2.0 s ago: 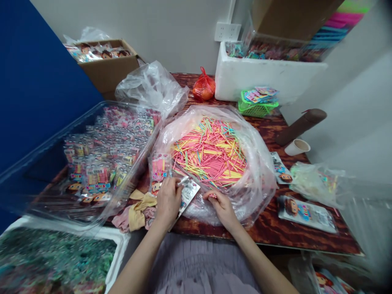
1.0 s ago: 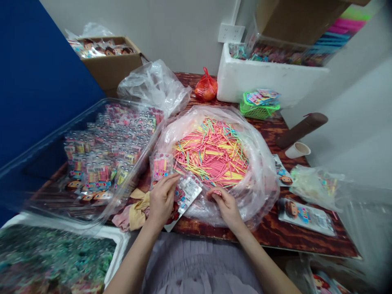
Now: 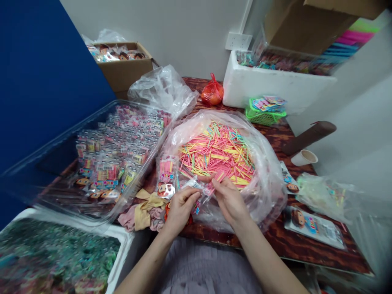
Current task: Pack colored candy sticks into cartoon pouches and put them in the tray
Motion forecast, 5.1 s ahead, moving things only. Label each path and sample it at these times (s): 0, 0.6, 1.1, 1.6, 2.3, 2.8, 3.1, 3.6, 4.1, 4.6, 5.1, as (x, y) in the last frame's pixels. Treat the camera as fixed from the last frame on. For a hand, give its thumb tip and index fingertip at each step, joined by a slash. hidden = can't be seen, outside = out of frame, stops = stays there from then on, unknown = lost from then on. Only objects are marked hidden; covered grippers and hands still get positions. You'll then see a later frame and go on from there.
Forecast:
cartoon pouch: (195, 197) (191, 201) (174, 204) (168, 174) (164, 179) stops
bunch of pink candy sticks: (216, 181) (199, 198) (178, 197) (169, 163) (166, 170) stops
bunch of pink and yellow candy sticks: hidden hidden hidden hidden (225, 163) (221, 173) (223, 177) (226, 183) (223, 200) (226, 198) (217, 167)
left hand: (199, 193)/(203, 195) (194, 194)/(197, 192) (180, 183)/(181, 182) (169, 162)/(164, 153) (195, 169)/(195, 160) (218, 165)/(218, 154) (224, 171)/(226, 158) (222, 179)/(225, 171) (190, 191)/(190, 185) (189, 190)/(193, 185) (189, 188)/(194, 185)
right hand: (213, 178)/(209, 179) (207, 186)/(200, 180) (211, 180)/(205, 176) (222, 157)/(220, 156) (222, 165)/(225, 170) (214, 177)/(216, 179) (221, 178)/(218, 182) (221, 190)/(218, 191) (220, 200)/(217, 203) (223, 198)/(220, 201) (219, 162)/(217, 163)

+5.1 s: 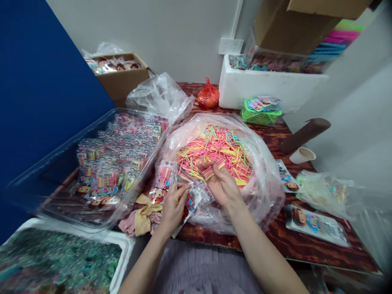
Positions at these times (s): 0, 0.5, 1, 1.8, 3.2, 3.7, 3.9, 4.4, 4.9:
cartoon pouch: (189, 202) (187, 200) (188, 202) (185, 203) (186, 204) (183, 209) (178, 210) (168, 180) (168, 180)
bunch of pink and yellow candy sticks: (213, 169) (206, 175) (211, 179) (196, 183) (193, 197) (187, 202) (181, 203) (170, 169) (168, 170)
left hand: (188, 191)/(192, 187) (188, 190)/(194, 188) (189, 193)/(196, 193) (185, 191)/(190, 186) (186, 194)/(190, 192) (184, 194)/(187, 193) (176, 192)/(178, 193) (164, 164)/(167, 161) (173, 172)/(170, 160)
right hand: (214, 164)/(212, 165) (203, 169)/(201, 172) (208, 173)/(207, 176) (201, 180)/(196, 181) (212, 170)/(215, 156) (191, 189)/(188, 189) (197, 187)/(191, 182) (217, 174)/(215, 173) (223, 163)/(220, 165)

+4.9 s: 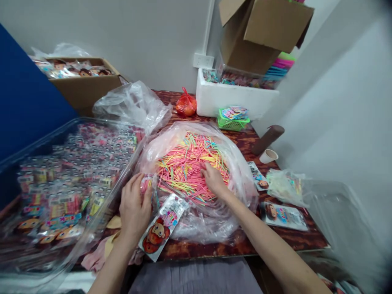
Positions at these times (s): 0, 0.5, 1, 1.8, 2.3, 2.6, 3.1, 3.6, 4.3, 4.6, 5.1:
cartoon pouch: (164, 226) (164, 226) (177, 213) (169, 222) (160, 232) (167, 223) (160, 231) (170, 221) (172, 219) (177, 217) (173, 219)
bunch of pink candy sticks: (203, 167) (208, 204) (201, 213) (205, 193) (206, 174) (207, 174) (194, 181) (202, 188) (192, 193) (203, 188) (196, 179)
left hand: (152, 187)/(148, 174) (204, 214)/(208, 193) (182, 219)/(179, 203) (167, 214)/(169, 218) (161, 211)/(163, 218) (167, 214)/(169, 212) (161, 207)/(162, 210) (173, 211)/(172, 216) (170, 209)/(171, 217) (175, 212)/(176, 212) (174, 215)/(179, 215)
right hand: (204, 170)/(201, 173) (197, 209)/(194, 206) (200, 212)/(195, 217) (203, 194)/(199, 197) (203, 176)/(203, 180) (208, 176)/(205, 180) (192, 182)/(189, 185) (198, 184)/(195, 186) (191, 187)/(188, 189) (200, 182)/(196, 183) (196, 175)/(193, 175)

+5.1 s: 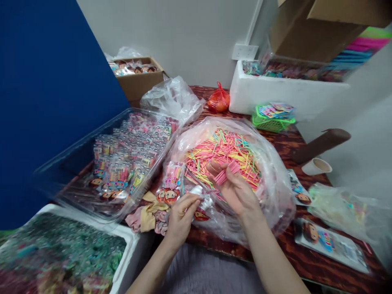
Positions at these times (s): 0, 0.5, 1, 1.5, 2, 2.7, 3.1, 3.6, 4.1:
cartoon pouch: (198, 205) (197, 202) (191, 206) (195, 211) (197, 222) (194, 215) (174, 183) stops
bunch of pink candy sticks: (227, 172) (214, 184) (206, 191) (204, 202) (204, 215) (201, 215) (175, 177) stops
left hand: (199, 202)/(203, 204) (196, 199)/(202, 199) (194, 200)/(199, 196) (198, 202)/(201, 198) (201, 206)/(203, 205) (199, 212)/(202, 202) (175, 175)/(175, 176) (173, 175)/(168, 165) (175, 185)/(175, 175)
right hand: (227, 169)/(224, 168) (210, 180)/(207, 181) (209, 198)/(208, 181) (217, 199)/(212, 196) (210, 202)/(206, 202) (205, 210)/(196, 210) (227, 171)/(223, 172) (227, 167)/(225, 166) (237, 166)/(233, 166)

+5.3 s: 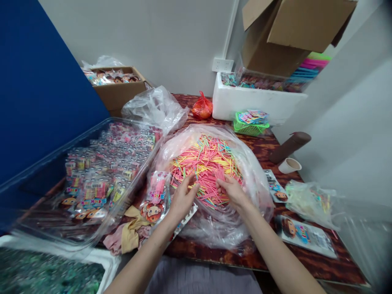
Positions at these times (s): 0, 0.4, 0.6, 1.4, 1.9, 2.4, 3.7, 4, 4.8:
cartoon pouch: (186, 216) (186, 216) (183, 212) (178, 211) (175, 215) (172, 217) (150, 236) (137, 235) (152, 188)
bunch of pink candy sticks: (219, 176) (207, 201) (207, 214) (208, 212) (210, 199) (188, 177) (154, 226) (143, 226) (155, 183)
left hand: (199, 184)/(196, 173) (206, 207)/(211, 193) (184, 208)/(183, 198) (174, 202)/(175, 203) (167, 202)/(172, 199) (171, 203)/(175, 203) (152, 213)/(154, 215) (143, 209)/(144, 217) (154, 184)/(158, 188)
right hand: (214, 181)/(216, 182) (206, 209)/(203, 210) (207, 213)/(203, 217) (206, 214)/(203, 216) (207, 200)/(204, 201) (193, 168)/(192, 170) (179, 193)/(172, 189) (180, 185)/(182, 185) (164, 179)/(165, 178)

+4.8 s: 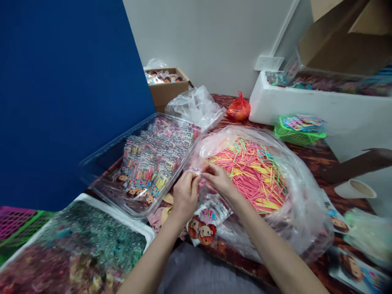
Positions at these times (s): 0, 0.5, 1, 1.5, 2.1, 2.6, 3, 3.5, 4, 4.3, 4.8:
cartoon pouch: (195, 181) (198, 183) (190, 190) stops
cartoon pouch: (209, 219) (209, 219) (230, 210) (238, 214) (226, 211) (225, 209) (228, 206) (231, 208) (256, 180) (271, 174) (246, 184)
bunch of pink candy sticks: (196, 176) (201, 179) (190, 183) stops
bunch of pink candy sticks: hidden hidden hidden hidden hidden hidden hidden (246, 182) (252, 182) (249, 183) (253, 189)
left hand: (198, 177)/(200, 182) (198, 186)/(197, 172) (215, 206)/(214, 196) (224, 209)/(221, 219) (217, 202)/(217, 209) (218, 201)/(217, 208) (218, 200)/(216, 208) (220, 201)/(217, 207) (237, 175)/(237, 180) (250, 170)/(252, 173) (230, 176)/(229, 180)
right hand: (202, 174)/(203, 174) (210, 178)/(209, 177) (227, 201)/(228, 206) (253, 206)/(249, 208) (251, 206)/(248, 203) (246, 196)/(243, 193) (244, 193)/(241, 191) (248, 187)/(244, 187) (251, 183)/(248, 185) (243, 181)/(238, 180) (250, 188)/(250, 192)

